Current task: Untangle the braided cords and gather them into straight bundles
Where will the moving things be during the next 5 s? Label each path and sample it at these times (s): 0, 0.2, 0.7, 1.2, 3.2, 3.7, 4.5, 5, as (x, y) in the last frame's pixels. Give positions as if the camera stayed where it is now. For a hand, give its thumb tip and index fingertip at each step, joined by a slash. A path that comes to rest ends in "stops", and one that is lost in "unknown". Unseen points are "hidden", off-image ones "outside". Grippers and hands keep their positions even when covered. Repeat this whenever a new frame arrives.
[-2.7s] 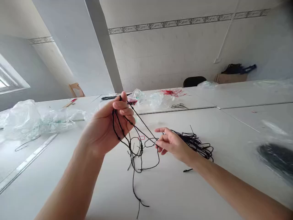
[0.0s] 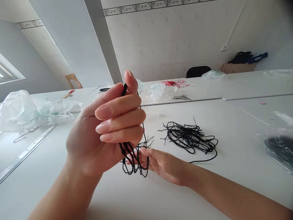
bundle of black braided cords: (132, 154) (134, 154) (140, 135) (146, 131) hidden hidden (127, 137) (128, 138)
tangled pile of black cords: (190, 138) (190, 138) (190, 138) (190, 138) (190, 138) (190, 138) (192, 136) (194, 131)
left hand: (123, 87)/(117, 73) (126, 89)/(123, 76) (120, 84)/(118, 78) (126, 88)/(128, 86) unknown
right hand: (140, 148)/(132, 162) (141, 153)/(134, 155) (152, 145)/(148, 132) (157, 132)/(155, 124) (167, 116)/(154, 126) (186, 123)/(189, 130) (187, 130)/(191, 133) (213, 102)/(215, 105)

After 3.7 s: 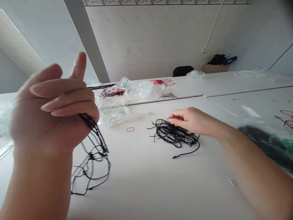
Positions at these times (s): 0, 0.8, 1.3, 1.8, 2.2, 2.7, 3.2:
tangled pile of black cords: (176, 133) (176, 133) (176, 127) (175, 130) (175, 129) (174, 129) (173, 132)
right hand: (171, 120)/(174, 126) (173, 127)/(176, 129) (193, 99)/(196, 102) unknown

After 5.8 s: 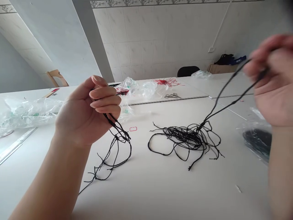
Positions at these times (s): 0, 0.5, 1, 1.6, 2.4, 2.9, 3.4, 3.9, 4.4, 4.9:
bundle of black braided cords: (117, 139) (120, 140) (129, 146) (124, 139) (107, 140) (98, 141) (131, 146) (139, 148) stops
single black braided cord: hidden (204, 104) (167, 123) (153, 116) (111, 107) (86, 101) (147, 133) (154, 134) (158, 135) (161, 136)
left hand: (101, 80)/(91, 81) (109, 84)/(104, 86) (156, 114)/(156, 119) (140, 102)/(137, 111) unknown

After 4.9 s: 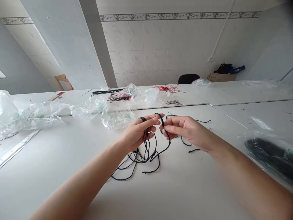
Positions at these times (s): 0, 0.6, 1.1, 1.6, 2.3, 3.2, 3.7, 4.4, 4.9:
bundle of black braided cords: (141, 153) (141, 153) (141, 153) (143, 153) (147, 152) (148, 153) (150, 151) stops
single black braided cord: (164, 142) (165, 142) (165, 142) (162, 142) (163, 147) (160, 159) hidden hidden hidden
left hand: (160, 118)/(162, 118) (161, 121)/(158, 124) (161, 118)/(160, 121) (159, 117)/(161, 119) (154, 114)/(171, 117) (152, 116)/(168, 118) (152, 113)/(163, 124) (158, 118)/(167, 120) (155, 114)/(168, 120)
right hand: (163, 127)/(162, 134) (162, 129)/(164, 135) (163, 130)/(166, 134) (159, 126)/(160, 130) (155, 129)/(156, 137) (153, 130)/(152, 136) (161, 124)/(158, 126) (163, 122)/(161, 127) (163, 122)/(166, 129)

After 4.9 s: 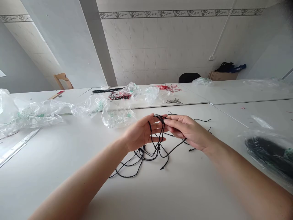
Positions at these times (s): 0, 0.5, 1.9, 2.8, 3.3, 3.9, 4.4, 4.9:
left hand: (155, 113)/(168, 119) (158, 116)/(169, 117) (148, 109)/(167, 117) (146, 108)/(168, 116) (147, 108)/(168, 117) (152, 110)/(170, 118) (159, 121)/(166, 116) (162, 120)/(167, 122)
right hand: (163, 120)/(167, 128) (164, 119)/(173, 131) (162, 122)/(165, 129) (163, 122)/(164, 128) (164, 122)/(162, 128) (160, 125)/(158, 127) stops

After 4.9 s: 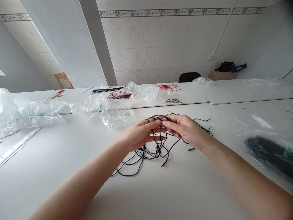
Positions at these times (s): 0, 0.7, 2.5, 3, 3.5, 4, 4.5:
bundle of black braided cords: (151, 150) (151, 148) hidden hidden (101, 141) (123, 145) (136, 149)
tangled pile of black cords: (203, 130) (203, 130) (187, 129) (187, 124) (187, 127) (186, 129) (178, 133)
right hand: (162, 121)/(159, 126) (160, 121)/(158, 127) (197, 127)/(195, 124) (205, 92)/(203, 96) (201, 97)/(198, 94) (198, 98)/(197, 98) (178, 113)/(173, 109)

